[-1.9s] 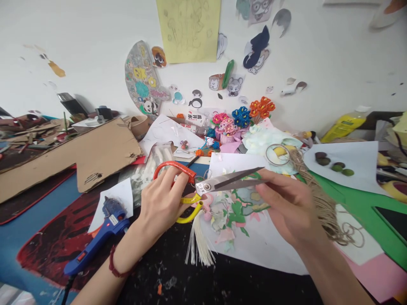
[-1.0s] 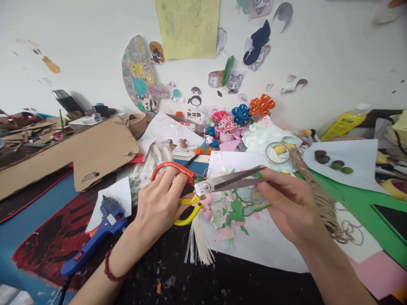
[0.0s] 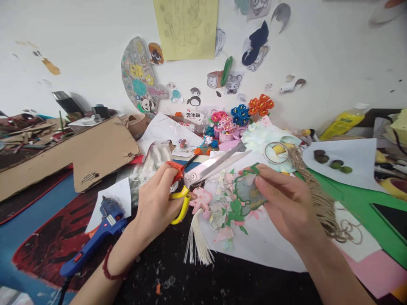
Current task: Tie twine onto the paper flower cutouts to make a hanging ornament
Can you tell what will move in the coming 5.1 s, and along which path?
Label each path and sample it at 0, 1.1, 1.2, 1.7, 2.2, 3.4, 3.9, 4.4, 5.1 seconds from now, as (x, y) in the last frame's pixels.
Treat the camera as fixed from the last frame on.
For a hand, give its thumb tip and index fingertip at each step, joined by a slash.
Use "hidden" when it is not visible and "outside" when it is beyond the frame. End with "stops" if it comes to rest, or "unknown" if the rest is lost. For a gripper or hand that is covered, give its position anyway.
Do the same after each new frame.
red and yellow handled scissors: (189, 180) (169, 188) stops
green cartoon paper cutout: (249, 190) (234, 198) (235, 199) (239, 199) (256, 174) (257, 175) (256, 176) (251, 179) (245, 183)
left hand: (187, 185)/(180, 182) (231, 188)/(225, 189) (230, 182)/(225, 190) (235, 180)/(229, 188) (253, 156)/(249, 164) (204, 171)/(202, 171) (204, 171)/(203, 175) (206, 171)/(204, 175) (213, 174)/(213, 179)
right hand: (256, 180)/(251, 183) (236, 192)/(233, 198) (237, 191)/(235, 198) (240, 188)/(240, 190) (250, 175)/(248, 154) (255, 165)/(256, 174) (253, 167)/(248, 172) unknown

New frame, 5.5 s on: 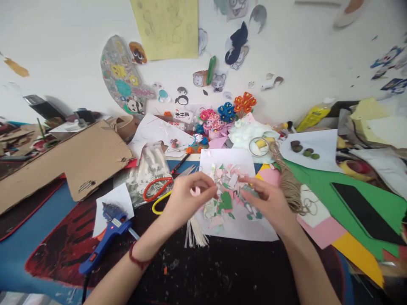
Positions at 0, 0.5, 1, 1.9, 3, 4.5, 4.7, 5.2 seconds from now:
green cartoon paper cutout: (248, 197) (251, 210) (250, 216) (251, 213) (254, 215) (250, 210) (249, 211) (250, 215)
short piece of twine: (212, 188) (252, 220) (267, 223) (269, 229) (243, 190) (249, 191) (271, 211) (260, 219)
left hand: (218, 189)/(217, 193) (252, 214)/(252, 219) (265, 219)/(267, 220) (204, 166)/(203, 167) (242, 190)/(242, 193) (233, 189)/(234, 192) (238, 195)/(238, 197) (239, 194)/(239, 197)
right hand: (241, 189)/(239, 180) (257, 223)/(257, 202) (262, 222)/(254, 213) (274, 215)/(262, 213) (246, 185)/(242, 190) (258, 192)/(254, 197) (269, 198)/(268, 204) (259, 212)/(254, 217)

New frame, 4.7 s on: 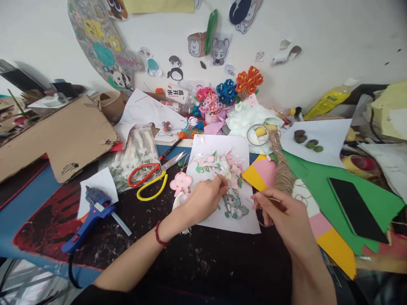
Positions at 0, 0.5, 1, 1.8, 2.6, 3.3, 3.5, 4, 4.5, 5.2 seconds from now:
green cartoon paper cutout: (234, 205) (234, 209) (236, 215) (235, 220) (239, 229) (239, 229) (237, 227) (233, 227) (236, 230) (180, 199)
pink paper flower with white tassel: (181, 191) (181, 191) (181, 191) (181, 191) (181, 191) (181, 191) (181, 191) (181, 191) (181, 191) (183, 205)
short piece of twine: (256, 208) (245, 214) (240, 220) (245, 239) (253, 250) (249, 253) (248, 250) (243, 254) (241, 252) (184, 174)
left hand: (225, 187)/(225, 189) (227, 186)/(226, 190) (230, 185)/(227, 192) (231, 196)/(227, 200) (224, 207)/(222, 211) (231, 219)/(230, 223) (228, 215)/(229, 219) (222, 212)/(223, 219) (229, 224)/(230, 230) (175, 185)/(173, 188)
right hand: (257, 194)/(255, 199) (244, 207)/(239, 210) (243, 220)/(237, 220) (245, 222)/(238, 220) (258, 242)/(251, 232) (255, 248)/(250, 236) (253, 246)/(250, 235) (251, 247)/(247, 236) (248, 247)/(244, 235) (179, 178)/(183, 174)

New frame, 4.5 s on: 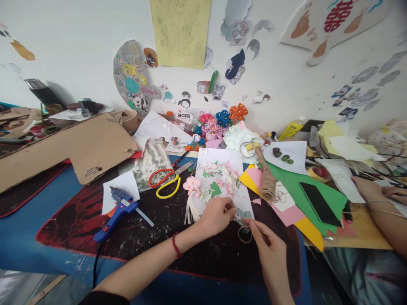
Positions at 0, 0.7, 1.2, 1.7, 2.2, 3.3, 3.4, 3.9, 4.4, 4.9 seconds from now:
green cartoon paper cutout: (240, 216) (200, 190) (201, 191) (201, 191) (202, 189) (201, 190) (201, 190) (203, 191) (201, 197) (194, 203)
pink paper flower with white tassel: (191, 196) (193, 204) (195, 208) (194, 207) (194, 205) (193, 203) (193, 203) (193, 204) (192, 207) (192, 214)
short piece of twine: (245, 231) (202, 171) (201, 172) (197, 180) (198, 175) (204, 170) (205, 170) (207, 165) (206, 174) (200, 182)
left hand: (235, 210)/(235, 215) (195, 181)/(192, 184) (192, 182)/(191, 187) (192, 179)/(193, 183) (194, 179)/(195, 183) (193, 179)/(192, 184) (193, 179)/(192, 184) (194, 179)/(193, 184) (194, 183)/(193, 187) (193, 186)/(190, 191)
right hand: (250, 224)/(246, 221) (201, 173)/(200, 173) (200, 175)/(201, 178) (197, 181)/(198, 184) (199, 175)/(199, 177) (207, 170)/(203, 169) (208, 171)/(203, 166) (205, 172)/(203, 174) (203, 180)/(204, 183) (201, 191)/(200, 190)

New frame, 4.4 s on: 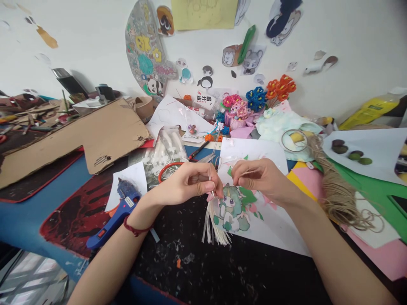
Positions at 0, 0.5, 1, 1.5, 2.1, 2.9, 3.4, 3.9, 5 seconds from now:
green cartoon paper cutout: (230, 209) (217, 216) (210, 204) (210, 204) (210, 204) (210, 202) (210, 203) stops
pink paper flower with white tassel: (213, 216) (211, 223) (213, 223) (215, 224) (214, 225) (214, 223) (213, 223) (214, 224) (215, 226)
short piece of twine: (239, 172) (228, 183) (228, 188) (228, 186) (229, 184) (233, 182) (232, 184) (231, 186) (230, 193)
left hand: (220, 186)/(217, 192) (217, 190)/(212, 197) (217, 190)/(217, 195) (222, 186)/(222, 190) (225, 185)/(221, 188) (223, 173)/(218, 182) (229, 184)/(223, 186) (223, 185)/(222, 187) (222, 190)/(217, 192)
right hand: (234, 181)/(235, 186) (229, 198)/(227, 196) (221, 194)/(223, 194) (221, 194)/(224, 194) (226, 188)/(224, 190) (225, 187)/(229, 195) (224, 189)/(228, 196) (225, 191)/(226, 190) (225, 195)/(227, 199)

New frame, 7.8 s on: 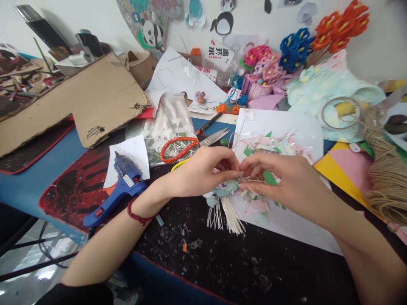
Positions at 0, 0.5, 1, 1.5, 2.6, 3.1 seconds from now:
green cartoon paper cutout: (221, 189) (225, 181) (231, 178) (237, 178) (238, 181) (241, 185)
short piece of twine: (249, 180) (253, 167) (253, 162) (264, 163) (265, 163) (269, 165)
left hand: (239, 175)/(239, 176) (242, 163)/(240, 165) (244, 159)/(242, 160) (249, 158)/(247, 161) (249, 161)/(252, 162) (250, 164)/(254, 165)
right hand: (241, 187)/(242, 175) (244, 171)/(241, 176) (245, 167)/(249, 179) (250, 165)/(255, 178) (252, 166)/(253, 172) (253, 170)/(258, 177)

